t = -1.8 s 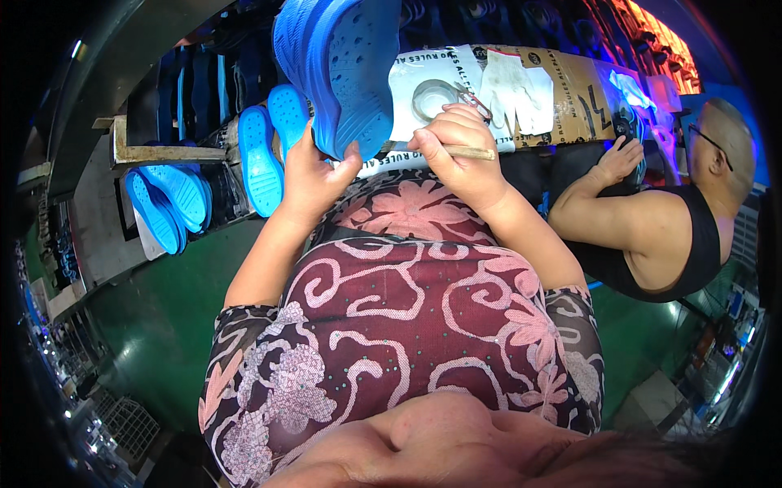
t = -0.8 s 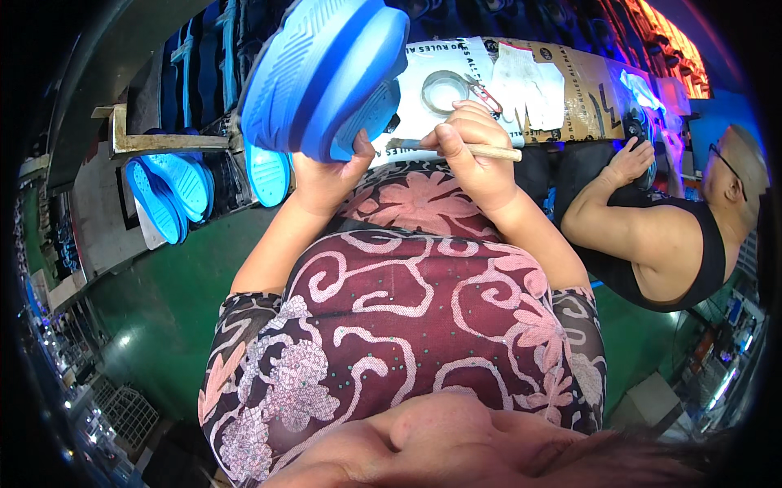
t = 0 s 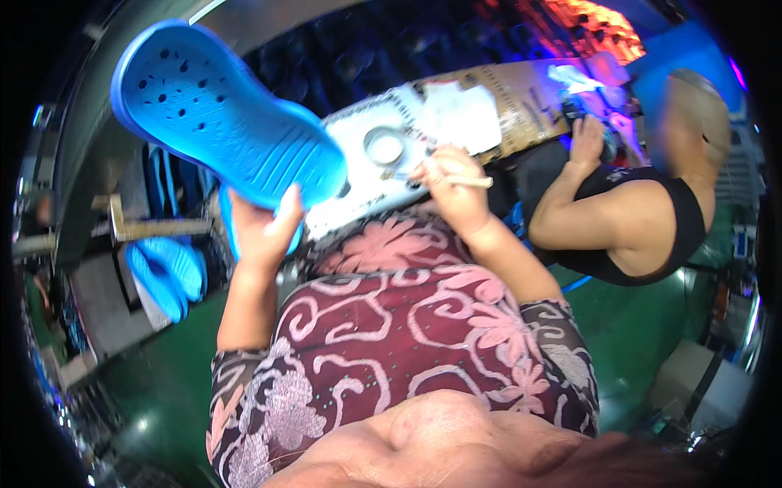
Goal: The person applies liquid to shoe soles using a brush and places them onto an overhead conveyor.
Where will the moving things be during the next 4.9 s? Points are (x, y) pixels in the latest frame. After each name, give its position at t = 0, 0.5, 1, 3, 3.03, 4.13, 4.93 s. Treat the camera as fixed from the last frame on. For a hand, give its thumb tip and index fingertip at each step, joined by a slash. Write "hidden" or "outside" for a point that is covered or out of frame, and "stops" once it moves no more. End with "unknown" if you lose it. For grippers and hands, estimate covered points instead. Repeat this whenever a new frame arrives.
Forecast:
wooden-handled brush: (450, 179) (454, 183) (441, 182) (379, 195) (378, 196) (374, 198) (385, 190)
blue shoe sole: (226, 120) outside hidden hidden hidden hidden hidden
blue shoe sole: (293, 234) (293, 234) (293, 234) (252, 151) (253, 152) (245, 159) (266, 171)
left hand: (292, 188)/(266, 148) outside (271, 186)/(264, 163) (304, 203)/(288, 183) (304, 205)/(288, 183) (307, 202)/(292, 185) (307, 200)/(304, 185)
right hand: (428, 162)/(422, 176) (446, 164)/(435, 177) (434, 164)/(421, 179) (360, 181)/(361, 193) (359, 182)/(360, 194) (351, 192)/(357, 199) (362, 183)/(372, 189)

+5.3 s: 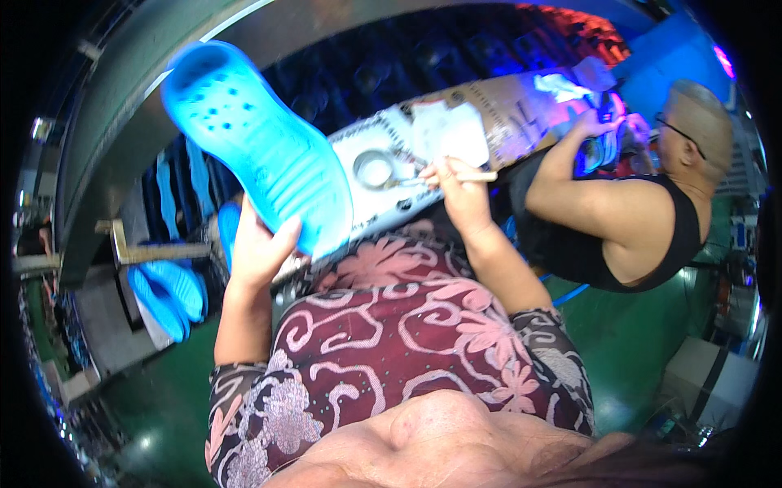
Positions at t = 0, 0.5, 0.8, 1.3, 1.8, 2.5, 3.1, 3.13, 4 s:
wooden-handled brush: (450, 179) (469, 184) (466, 185) (425, 188) (422, 190) (388, 212) (388, 210) (387, 210) (378, 216)
blue shoe sole: (263, 146) outside hidden hidden hidden hidden hidden hidden hidden
blue shoe sole: (230, 232) (230, 232) (230, 232) (234, 252) (228, 225) (282, 167) (281, 172) stops
left hand: (302, 220)/(277, 172) outside (313, 111)/(326, 102) (240, 282)/(230, 277) (281, 246)/(274, 234) (316, 226)/(305, 211) stops
right hand: (437, 163)/(425, 176) (473, 165)/(457, 177) (465, 167)/(450, 180) (417, 173)/(406, 188) (418, 171)/(409, 189) (368, 203)/(372, 213) (367, 202)/(372, 211) (367, 202)/(372, 211) (360, 205)/(364, 215)

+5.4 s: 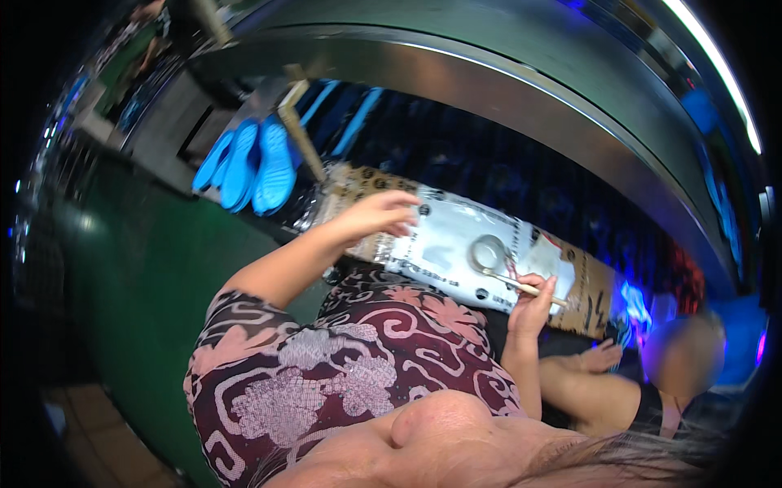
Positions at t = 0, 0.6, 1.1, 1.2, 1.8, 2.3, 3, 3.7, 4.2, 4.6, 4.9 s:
wooden-handled brush: (528, 288) hidden hidden hidden hidden hidden (514, 275) (516, 289) (511, 268) (502, 265) (519, 273)
stack of blue shoe soles: (240, 166) (250, 172) (257, 173) (256, 186) (307, 247) (353, 191) (338, 186) (341, 181) (345, 192) stops
stack of blue shoe soles: (274, 167) (274, 167) (285, 171) (286, 178) (335, 226) (373, 208) (378, 213) stops
blue shoe sole: hidden hidden hidden hidden hidden hidden hidden hidden (399, 216) (404, 200) (401, 183)
left hand: (413, 213)/(419, 205) (235, 176)/(233, 183) (250, 177)/(255, 176) (255, 196)/(261, 195) (320, 272)/(301, 262) (341, 208)/(328, 198) (358, 227)/(352, 211) (348, 225)/(342, 213) (388, 258)/(395, 240) (398, 250)/(398, 228) (406, 239)/(403, 219)
right hand: (553, 279)/(522, 284) (308, 193)/(316, 173) (294, 187)/(312, 191) (297, 197)/(312, 198) (358, 247)/(361, 234) (384, 234)/(402, 230) (548, 277)/(523, 268) (539, 294)/(526, 290) (514, 257)/(503, 262) (500, 254)/(493, 261) (528, 260)/(512, 264)

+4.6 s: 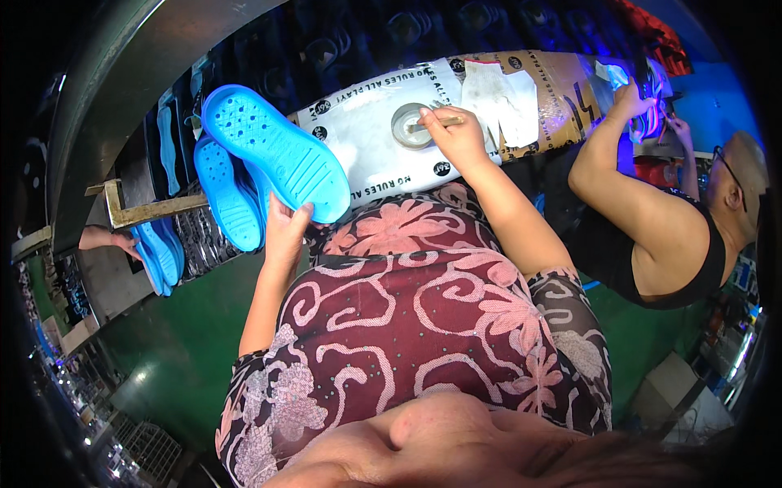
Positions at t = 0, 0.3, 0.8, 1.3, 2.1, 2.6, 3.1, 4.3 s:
wooden-handled brush: (437, 122) (461, 123) (463, 139) (412, 183) (418, 179) (405, 193) (399, 191) (496, 165)
blue shoe sole: (276, 151) (255, 143) (284, 103) (284, 119) (276, 133) (264, 139) (293, 137) hidden
left hand: (310, 203)/(297, 178) (307, 187)/(292, 167) (334, 163)/(309, 135) (333, 177)/(309, 145) (328, 186)/(297, 149) (328, 187)/(303, 161) (330, 189)/(300, 157) unknown
right hand: (424, 113)/(425, 124) (462, 103)/(447, 116) (478, 115)/(453, 128) (394, 173)/(393, 176) (396, 173)/(402, 176) (382, 181)/(388, 188) (376, 187)/(387, 186) (494, 146)/(477, 157)

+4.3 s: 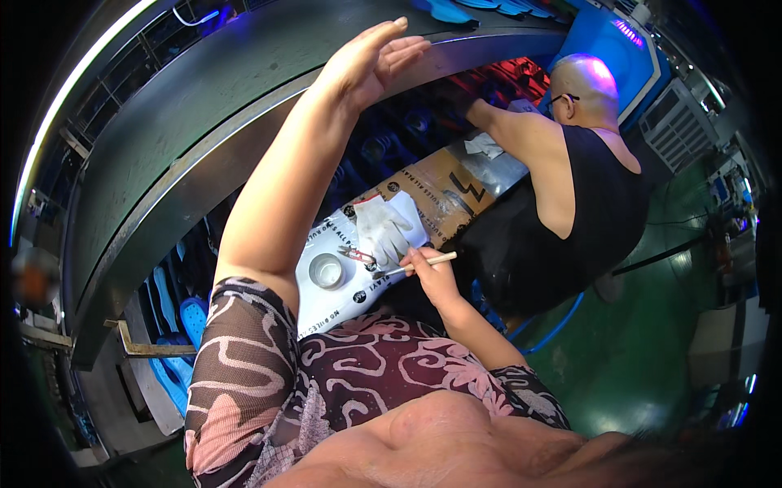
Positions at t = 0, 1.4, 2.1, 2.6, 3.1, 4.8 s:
wooden-handled brush: (418, 265) (382, 265) (346, 293) (345, 301) (345, 301) (410, 274)
blue shoe sole: hidden (214, 315) (259, 272) (257, 278) (244, 285) (419, 35)
left hand: (395, 27)/(406, 37) (247, 343)/(235, 329) (293, 320)/(270, 299) (295, 322)/(272, 304) (294, 320)/(273, 307) (363, 46)/(384, 56)
right hand: (411, 251)/(403, 265) (376, 250)/(373, 266) (326, 290)/(334, 298) (324, 301)/(332, 305) (326, 295)/(334, 304) (397, 262)/(396, 273)

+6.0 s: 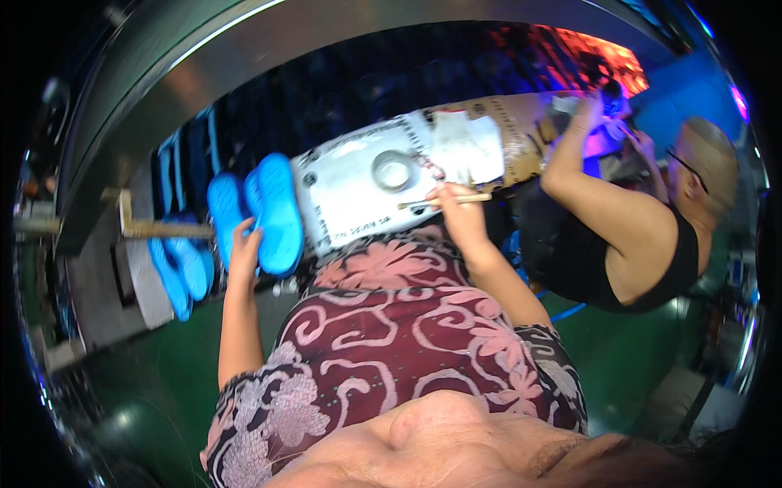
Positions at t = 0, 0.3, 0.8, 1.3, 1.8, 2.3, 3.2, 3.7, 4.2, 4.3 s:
wooden-handled brush: (447, 200) (451, 193) (425, 205) (423, 209) (418, 213) (420, 219) (423, 215) (474, 215) (457, 206) (453, 206)
blue shoe sole: (277, 213) (290, 202) (305, 156) (311, 160) (309, 162) (295, 166) (298, 194) (427, 142) hidden hidden
left hand: (259, 231)/(258, 224) (288, 227)/(291, 211) (331, 209)/(305, 176) (334, 211)/(310, 179) (333, 214)/(311, 182) (335, 215)/(318, 188) (338, 207)/(334, 187) (406, 184)/(406, 131) outside (356, 75)/(363, 63)
right hand: (438, 187)/(428, 198) (445, 177)/(434, 193) (406, 192)/(405, 204) (400, 201)/(405, 211) (393, 208)/(401, 212) (392, 212)/(399, 215) (399, 204)/(408, 210) (453, 198)/(448, 211) (454, 190)/(443, 201) (451, 189)/(439, 200)

